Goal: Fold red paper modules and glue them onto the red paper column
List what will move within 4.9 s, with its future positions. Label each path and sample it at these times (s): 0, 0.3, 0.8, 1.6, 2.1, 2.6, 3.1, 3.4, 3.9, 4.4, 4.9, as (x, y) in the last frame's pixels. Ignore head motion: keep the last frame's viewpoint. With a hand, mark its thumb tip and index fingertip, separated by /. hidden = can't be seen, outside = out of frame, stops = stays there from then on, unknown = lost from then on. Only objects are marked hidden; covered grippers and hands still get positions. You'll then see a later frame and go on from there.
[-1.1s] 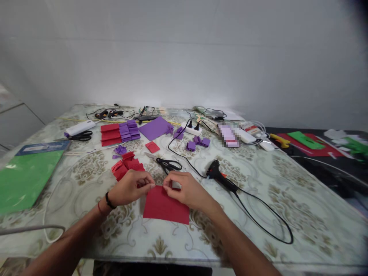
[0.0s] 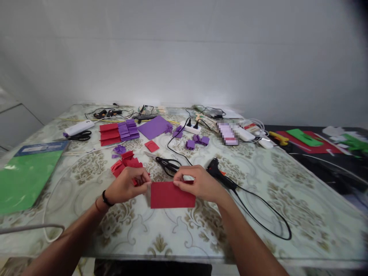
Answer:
red paper sheet: (172, 195) (169, 191) (156, 191) (163, 177) (155, 214) (154, 213) (155, 216) (172, 193) (157, 208) (176, 186) (160, 205)
left hand: (150, 183)/(147, 186) (153, 180)/(153, 178) (152, 180)/(151, 185) (145, 167)/(145, 174) (152, 180)/(162, 176) (159, 188)/(158, 191) (157, 192)/(157, 192) (149, 187)/(149, 187) (152, 188)/(154, 189) (147, 185)/(146, 186) (158, 185)/(158, 187)
right hand: (175, 181)/(177, 186) (172, 183)/(173, 187) (175, 177)/(177, 183) (176, 164)/(181, 169) (161, 186)/(167, 192) (161, 185)/(160, 184) (162, 190)/(160, 191) (178, 174)/(179, 175) (164, 183)/(164, 184) (186, 165)/(189, 167) (170, 179)/(171, 180)

